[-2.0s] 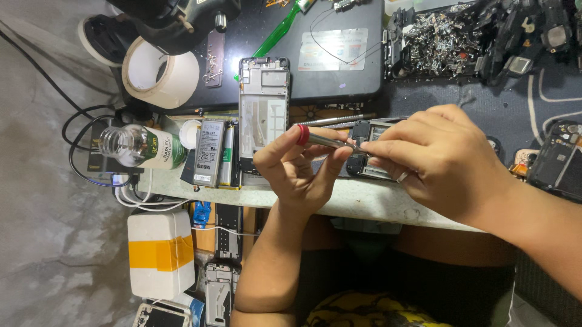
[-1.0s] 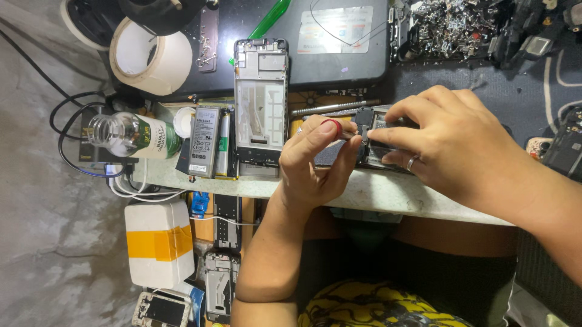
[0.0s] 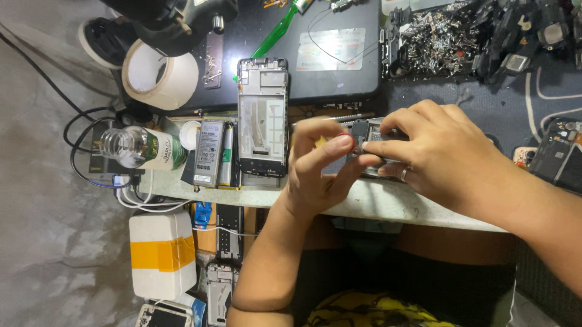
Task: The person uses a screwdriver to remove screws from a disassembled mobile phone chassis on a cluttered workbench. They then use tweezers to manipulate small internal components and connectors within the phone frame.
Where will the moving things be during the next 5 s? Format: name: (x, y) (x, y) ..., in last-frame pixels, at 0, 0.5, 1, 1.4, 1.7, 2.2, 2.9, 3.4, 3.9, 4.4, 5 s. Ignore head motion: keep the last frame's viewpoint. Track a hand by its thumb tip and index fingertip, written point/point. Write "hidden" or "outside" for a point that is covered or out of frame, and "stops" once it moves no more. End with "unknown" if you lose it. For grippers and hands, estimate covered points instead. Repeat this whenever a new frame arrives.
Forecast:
red-capped precision screwdriver: (353, 146) (353, 146) (352, 146) (350, 143) (347, 143) (347, 140) (328, 143) (331, 148) (324, 151) (324, 158) (330, 159)
left hand: (366, 151)/(343, 134) (364, 151)/(344, 138) (360, 151)/(343, 141) (355, 149)/(338, 136) (357, 149)/(335, 133) (359, 147)/(332, 129) (341, 150)/(292, 130) (344, 159)/(298, 131) (339, 161)/(285, 138) (339, 157)/(308, 146) (345, 157)/(318, 148)
right hand: (386, 176)/(369, 150) (381, 176)/(366, 147) (381, 177)/(367, 148) (379, 176)/(365, 146) (380, 177)/(367, 147) (380, 176)/(366, 147) (379, 166)/(378, 150) (380, 171)/(374, 157) (377, 173)/(374, 161) (384, 189)/(363, 138) (385, 185)/(362, 138)

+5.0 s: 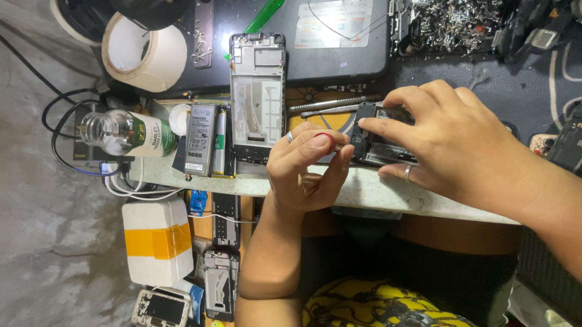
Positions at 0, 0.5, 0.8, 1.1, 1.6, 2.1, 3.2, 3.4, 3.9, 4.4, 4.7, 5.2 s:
red-capped precision screwdriver: (334, 146) (338, 144) (344, 148) (353, 149) (342, 152) (335, 154) (352, 150) (345, 153) (352, 150) (350, 143) (351, 146) (348, 149)
phone chassis with black end cover: (411, 142) (414, 142) (420, 143) (422, 142) (419, 144) (417, 144) (426, 144) (424, 147) (428, 145) (426, 144) (430, 145) (423, 146)
left hand: (349, 144)/(321, 135) (349, 147)/(326, 132) (360, 148)/(343, 138) (356, 155)/(343, 150) (348, 155)/(331, 142) (342, 157)/(326, 143) (359, 153)/(343, 150) (364, 152)/(334, 143) (361, 149)/(336, 141) (357, 150)/(334, 137) (358, 151)/(336, 140) (355, 154)/(332, 142)

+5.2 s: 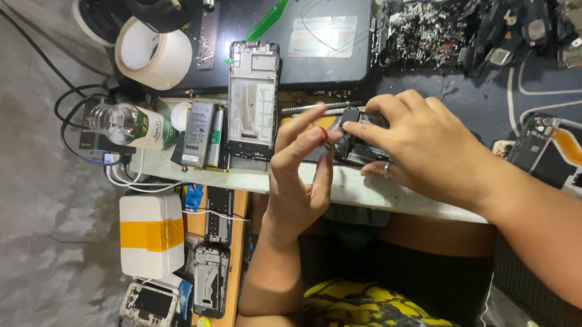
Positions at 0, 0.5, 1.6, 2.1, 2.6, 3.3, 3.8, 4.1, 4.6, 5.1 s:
red-capped precision screwdriver: (327, 141) (320, 144) (304, 141) (305, 142) (288, 141) (299, 144) (303, 142) (304, 141) (294, 147) (314, 152)
left hand: (335, 148)/(310, 132) (338, 148)/(305, 131) (324, 145)/(275, 128) (325, 147)/(277, 133) (309, 145)/(254, 130) (320, 148)/(256, 138) (330, 146)/(265, 130) (330, 147)/(266, 130) (321, 149)/(259, 139) (335, 152)/(291, 146)
right hand: (371, 174)/(349, 128) (372, 175)/(350, 129) (371, 170)/(351, 136) (371, 169)/(351, 136) (370, 170)/(351, 136) (360, 155)/(364, 142) (349, 163)/(367, 148) (349, 164)/(363, 149) (363, 177)/(356, 137) (371, 171)/(353, 137)

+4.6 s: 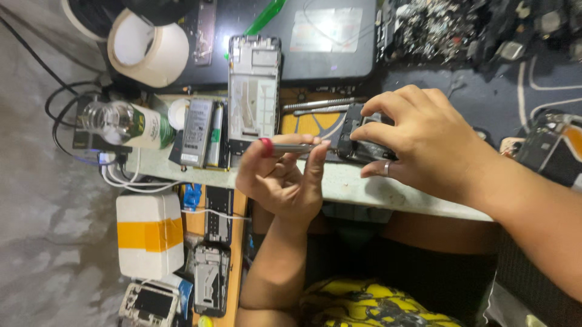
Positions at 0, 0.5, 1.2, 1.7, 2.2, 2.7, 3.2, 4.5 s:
red-capped precision screwdriver: (296, 148) (316, 153) (344, 156) (347, 156) (342, 149) (344, 156) (351, 155) (337, 156)
left hand: (323, 150)/(260, 140) (338, 153)/(293, 147) (347, 161)/(332, 156) (352, 157)/(335, 152) (354, 153)/(333, 143) (353, 158)/(335, 149) (357, 158)/(337, 148) (348, 155)/(323, 145)
right hand: (367, 178)/(359, 137) (374, 171)/(356, 137) stops

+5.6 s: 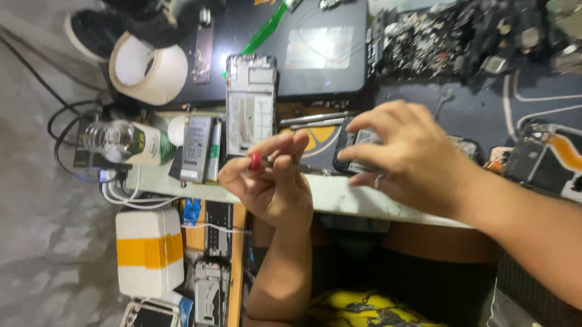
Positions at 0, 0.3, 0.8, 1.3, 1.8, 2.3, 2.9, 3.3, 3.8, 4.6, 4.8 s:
red-capped precision screwdriver: (284, 165) (304, 164) (292, 150) (312, 153) (314, 153) (309, 154) (314, 160) (315, 165) (303, 167) (295, 163) (295, 162)
left hand: (283, 156)/(251, 153) (305, 160)/(266, 155) (311, 155)/(258, 145) (332, 159)/(277, 143) (333, 159)/(280, 142) (329, 158)/(273, 142) (336, 168)/(283, 151) (339, 174)/(282, 160) (325, 174)/(268, 169) (317, 165)/(269, 165) (318, 164)/(272, 162)
right hand: (357, 183)/(346, 156) (361, 174)/(358, 166) (359, 163)/(371, 153) (354, 177)/(375, 158) (353, 178)/(374, 156) (353, 173)/(371, 155) (358, 175)/(359, 160) (363, 176)/(362, 164) (362, 174)/(353, 145) (371, 182)/(361, 132) (370, 182)/(366, 125)

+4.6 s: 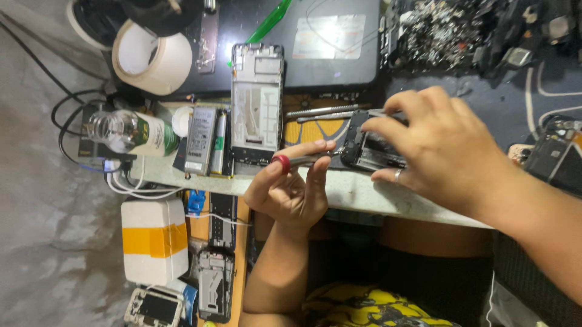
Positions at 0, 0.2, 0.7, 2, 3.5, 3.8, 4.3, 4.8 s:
red-capped precision screwdriver: (305, 161) (304, 160) (313, 148) (347, 132) (314, 141) stops
silver ribbed metal pry tool: (326, 111) (326, 111) (326, 111) (326, 111) (296, 164) (283, 169) (299, 216) (307, 223)
phone chassis with black end cover: (406, 148) (403, 150) (402, 150) (422, 161) (407, 157) (401, 155) (393, 158) (395, 160)
left hand: (327, 162)/(279, 163) (327, 161)/(281, 160) (324, 151)/(286, 162) (334, 119)/(333, 112) (323, 159)/(307, 151) (317, 164)/(295, 157) (333, 192)/(314, 191) (340, 196)/(322, 197)
right hand: (380, 180)/(371, 129) (379, 180)/(376, 122) (378, 181)/(378, 123) (387, 174)/(355, 148) (373, 187)/(350, 131) (371, 190)/(350, 129) (370, 188)/(353, 126) (368, 191)/(356, 127)

